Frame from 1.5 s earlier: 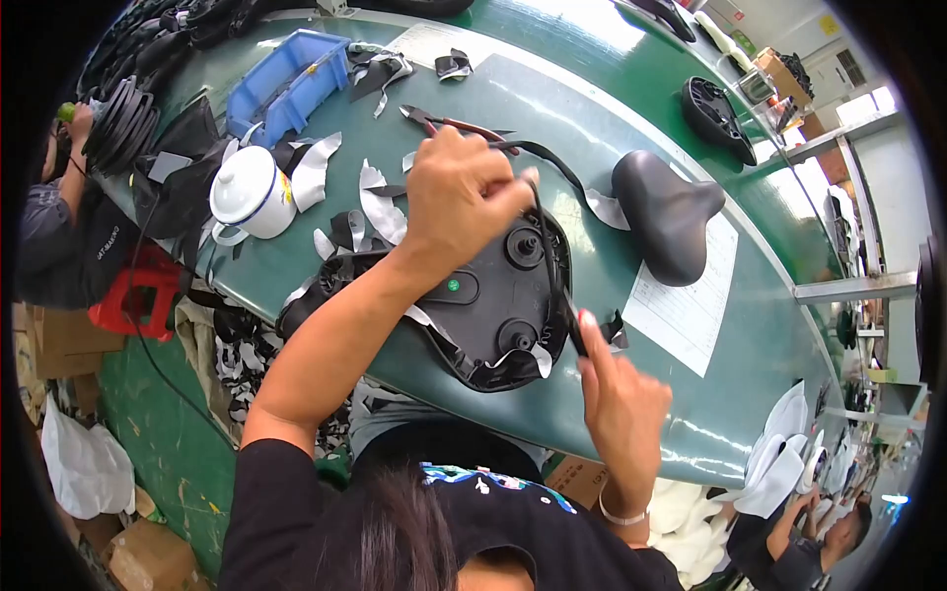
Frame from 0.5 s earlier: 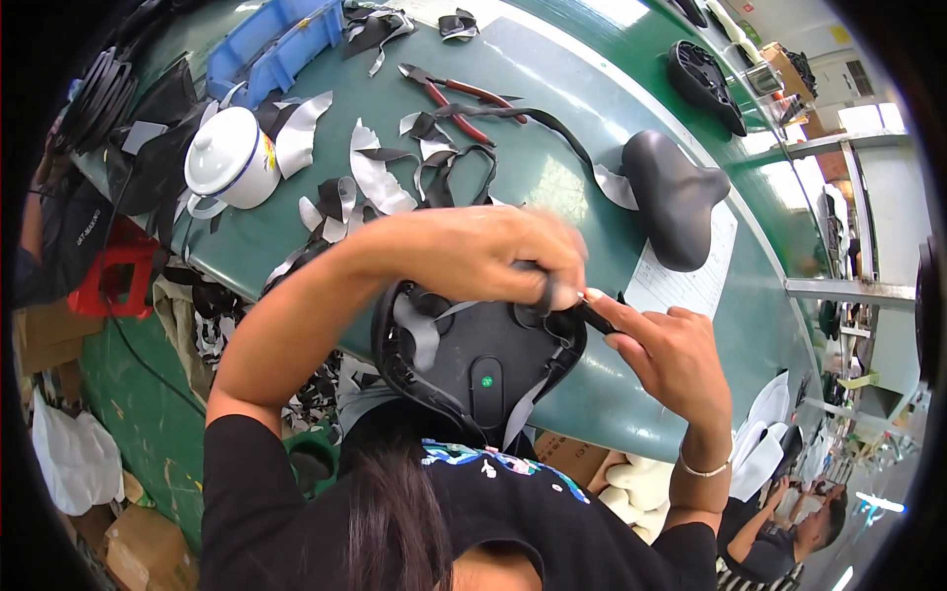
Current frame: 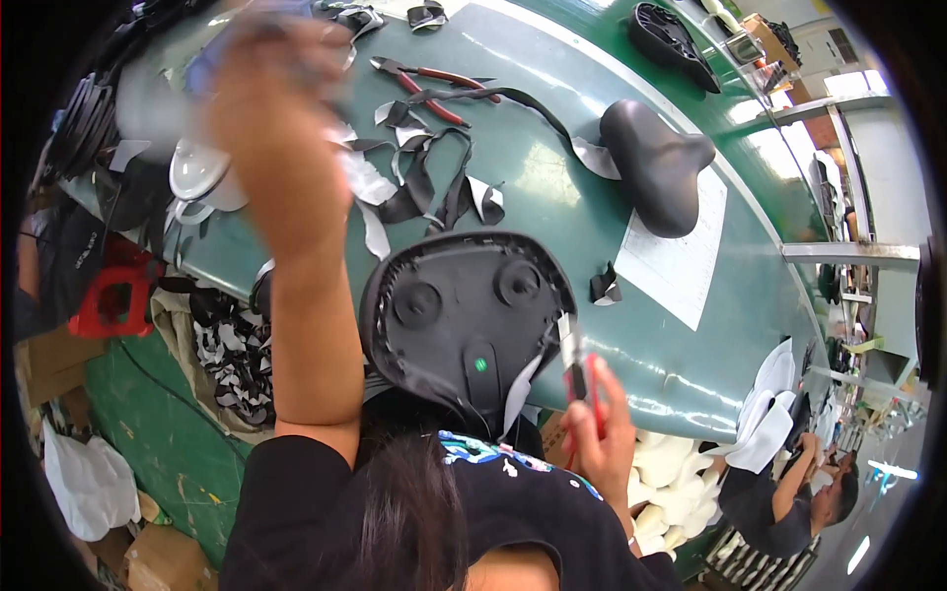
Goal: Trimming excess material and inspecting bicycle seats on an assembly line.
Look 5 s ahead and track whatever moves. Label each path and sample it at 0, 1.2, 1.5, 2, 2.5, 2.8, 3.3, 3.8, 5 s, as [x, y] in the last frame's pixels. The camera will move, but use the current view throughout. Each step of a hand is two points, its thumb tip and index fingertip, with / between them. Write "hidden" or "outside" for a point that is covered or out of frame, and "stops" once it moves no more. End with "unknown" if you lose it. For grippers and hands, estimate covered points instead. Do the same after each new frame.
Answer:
red utility knife: [582, 381] [660, 42] [645, 192] [605, 292] [620, 331] [661, 240] [565, 308] [572, 257] [572, 304]
black bicycle seat: [670, 44] [623, 4] [503, 191] [472, 250] [432, 298] [441, 299] [451, 311] [460, 260] [454, 320]
black and white trim strip: hidden hidden hidden hidden [536, 293] [585, 268] [516, 227] [512, 186] [307, 244]
left hand: [341, 39]/[350, 56] [542, 133]/[534, 145] [499, 90]/[517, 112] [507, 160]/[497, 149] [392, 217]/[390, 192] [378, 223]/[340, 179] [536, 253]/[518, 251] [514, 164]/[507, 154] [142, 169]/[217, 233]
right hand: [577, 402]/[604, 357] [648, 32]/[652, 37] [611, 206]/[616, 189] [607, 327]/[592, 283] [573, 348]/[604, 303] [614, 260]/[640, 218] [576, 353]/[575, 304] [578, 307]/[583, 249] [602, 336]/[576, 286]

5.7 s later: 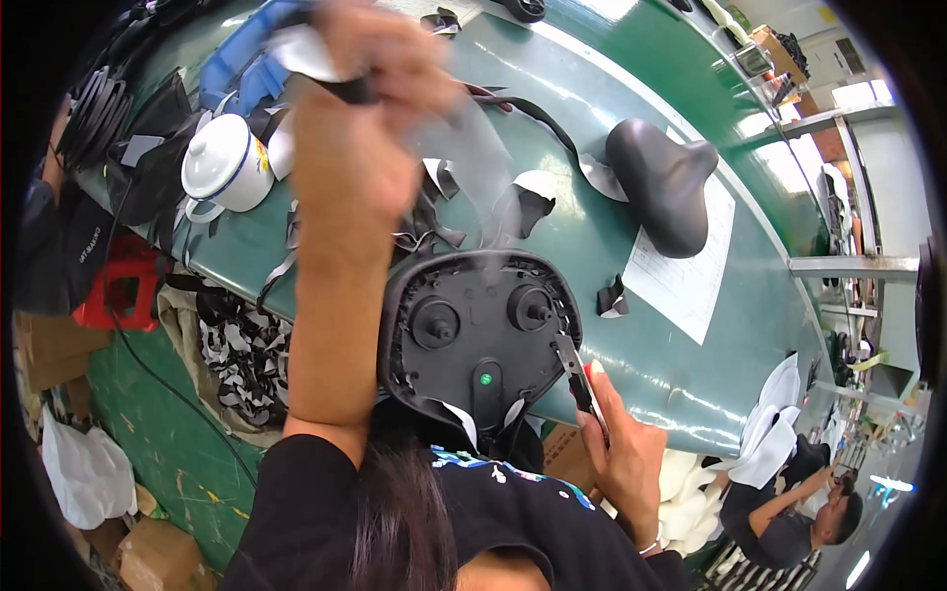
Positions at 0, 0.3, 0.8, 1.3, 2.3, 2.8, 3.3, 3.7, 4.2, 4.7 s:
red utility knife: [583, 387] [651, 359] [593, 297] [660, 260] [611, 295] [622, 376] [641, 254] [568, 293] [550, 338] [567, 315]
black bicycle seat: [481, 340] [470, 344] outside stops
black bicycle seat: [660, 182] [660, 182] [660, 182] [660, 182] [469, 257] [449, 314] [462, 308] [457, 321] [448, 294] [458, 252]
black and white trim strip: [326, 59] [484, 244] hidden hidden hidden hidden hidden hidden hidden hidden
bunch of black and white scraps: hidden [377, 193] [430, 274] hidden hidden hidden hidden hidden hidden hidden
black and white trim strip: hidden hidden hidden hidden hidden hidden [578, 285] [515, 234] [378, 143] [477, 152]
left hand: [318, 12]/[318, 66] [485, 272]/[466, 237] [436, 319]/[420, 284] [294, 336]/[271, 332] [503, 185]/[485, 177] [406, 268]/[391, 245] [492, 302]/[486, 253] [538, 250]/[501, 254] [346, 112]/[388, 164] [460, 120]/[458, 147]
right hand: [583, 420]/[596, 367] [623, 369]/[642, 343] [563, 308]/[572, 280] [672, 236]/[664, 214] [614, 323]/[601, 276] [589, 386]/[626, 341] [603, 271]/[632, 220] [584, 331]/[579, 277] [561, 377]/[566, 320] [589, 353]/[582, 299]

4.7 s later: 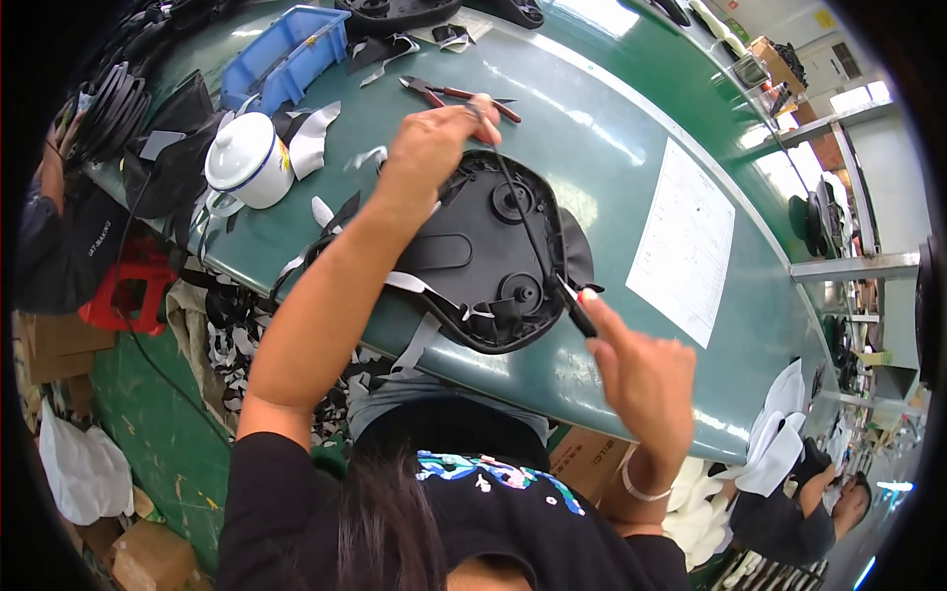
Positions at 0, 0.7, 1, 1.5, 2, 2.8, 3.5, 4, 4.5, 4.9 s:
red utility knife: [579, 312] [601, 355] [603, 380] [611, 342] [623, 333] [667, 267] [758, 180] [772, 184] [776, 172] [774, 165]
black bicycle seat: [473, 254] [486, 366] [491, 367] [489, 340] [509, 273] [484, 274] outside stops
black and white trim strip: [496, 155] [428, 173] [589, 268] [479, 253] [424, 197] hidden hidden hidden hidden hidden
left hand: [481, 125]/[478, 151] [466, 238]/[443, 245] [615, 214]/[619, 229] [474, 159]/[469, 135] [522, 308]/[514, 296] [501, 187]/[469, 212] [609, 176]/[603, 172] [598, 187]/[599, 177] [598, 198]/[597, 187] [596, 200]/[597, 190]
right hand: [600, 348]/[593, 296] [623, 391]/[613, 338] [615, 418]/[616, 368] [574, 364]/[634, 310] [619, 346]/[638, 299] [654, 268]/[656, 255] [759, 168]/[761, 172] [781, 178]/[781, 181] [786, 168]/[783, 166] [786, 162]/[779, 157]

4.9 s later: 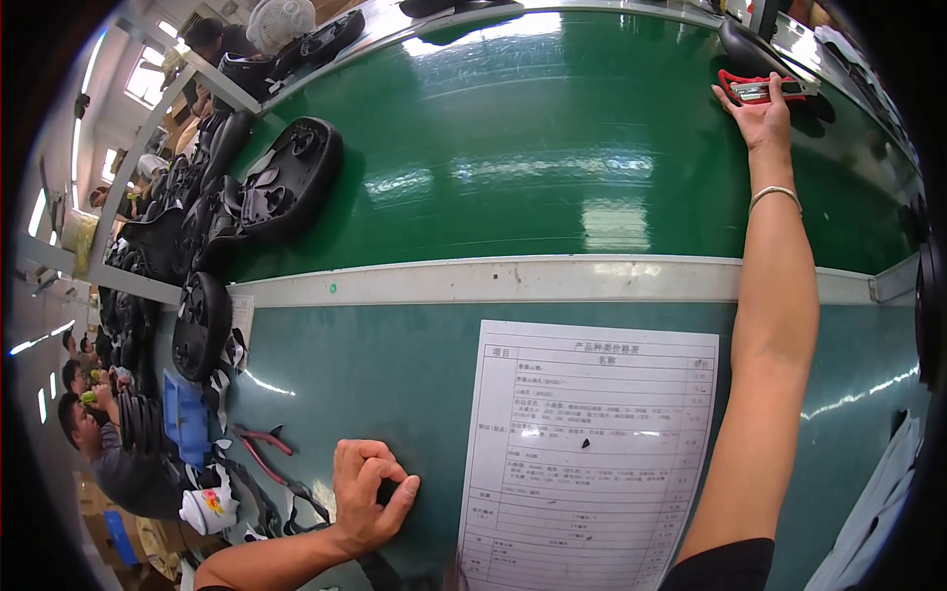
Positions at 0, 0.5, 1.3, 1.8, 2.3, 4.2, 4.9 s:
red utility knife: [762, 90] [750, 82] [541, 316] outside outside outside outside
black bicycle seat: [765, 62] [745, 53] [215, 429] [263, 590] outside outside outside
black and white trim strip: hidden hidden hidden hidden hidden [286, 564] outside
left hand: [413, 482]/[398, 480] [416, 485]/[400, 482] [339, 443]/[345, 408] [253, 534]/[273, 505] [257, 558]/[270, 529] [284, 568]/[282, 554] [224, 576]/outside
right hand: [773, 72]/[758, 69] [764, 68]/[748, 68] [499, 289]/[489, 245] outside outside outside outside

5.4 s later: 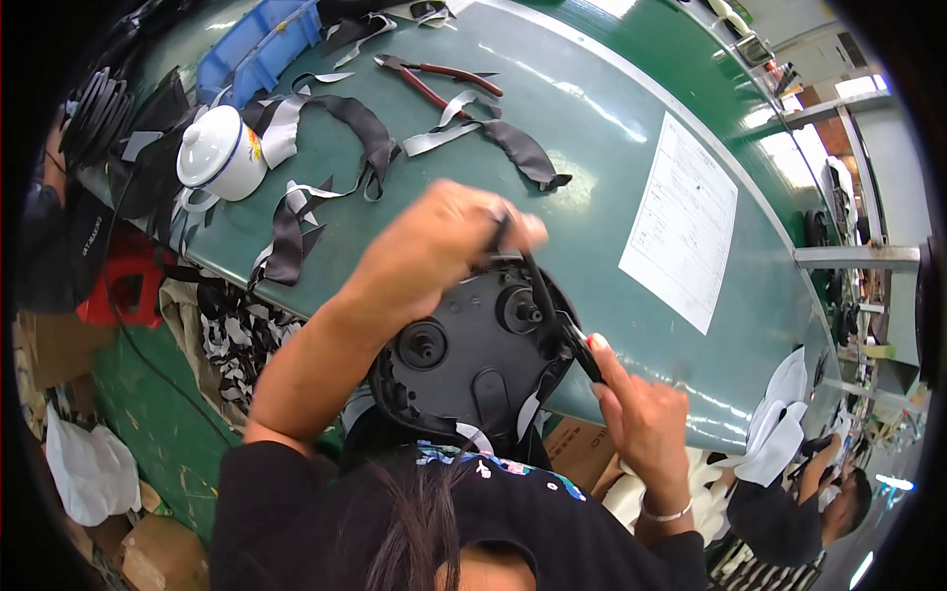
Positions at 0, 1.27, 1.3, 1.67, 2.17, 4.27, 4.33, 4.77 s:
red utility knife: [584, 355] [678, 226] stops
black bicycle seat: [473, 355] outside stops
white enamel mug: [229, 163] [229, 163] [229, 163] [228, 162] [310, 121] [477, 142] stops
white enamel mug lid: [209, 145] [209, 145] [209, 145] [209, 141] [296, 92] [478, 138] stops
left hand: [529, 246]/[488, 260] [352, 274]/[353, 249] [318, 246]/[306, 224] [255, 164]/[180, 147] [348, 125]/[268, 100] unknown
right hand: [606, 391]/[603, 343] [648, 201]/[669, 165] [633, 183]/[653, 144] [403, 175]/[395, 137] [412, 167]/[408, 138] unknown

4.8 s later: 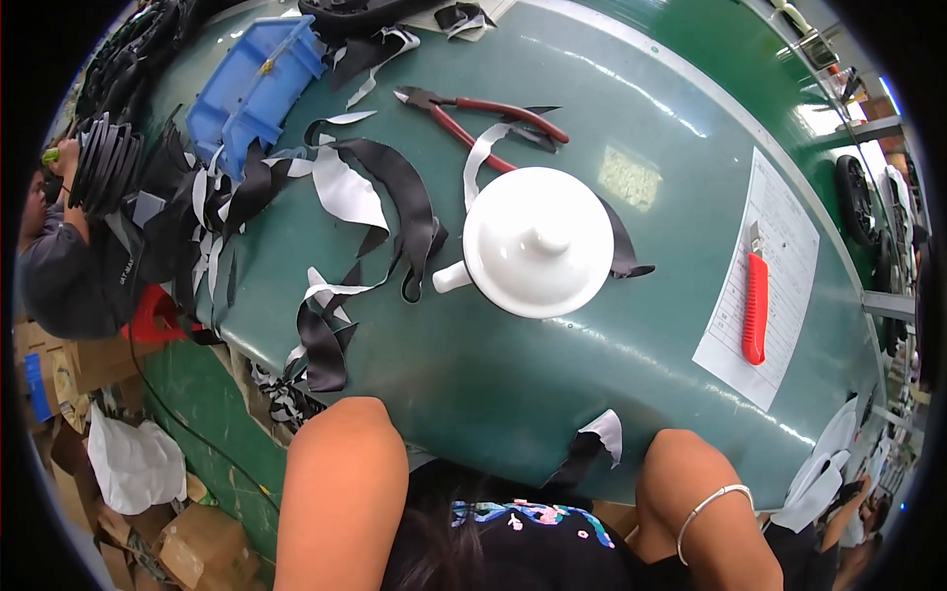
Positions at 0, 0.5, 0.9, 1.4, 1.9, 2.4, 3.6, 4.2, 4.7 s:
white enamel mug: [533, 254] [533, 254] [533, 254] [533, 254] [589, 311] [621, 311] outside outside outside
white enamel mug lid: [539, 241] [539, 241] [539, 241] [587, 241] [614, 278] [626, 278] outside outside outside

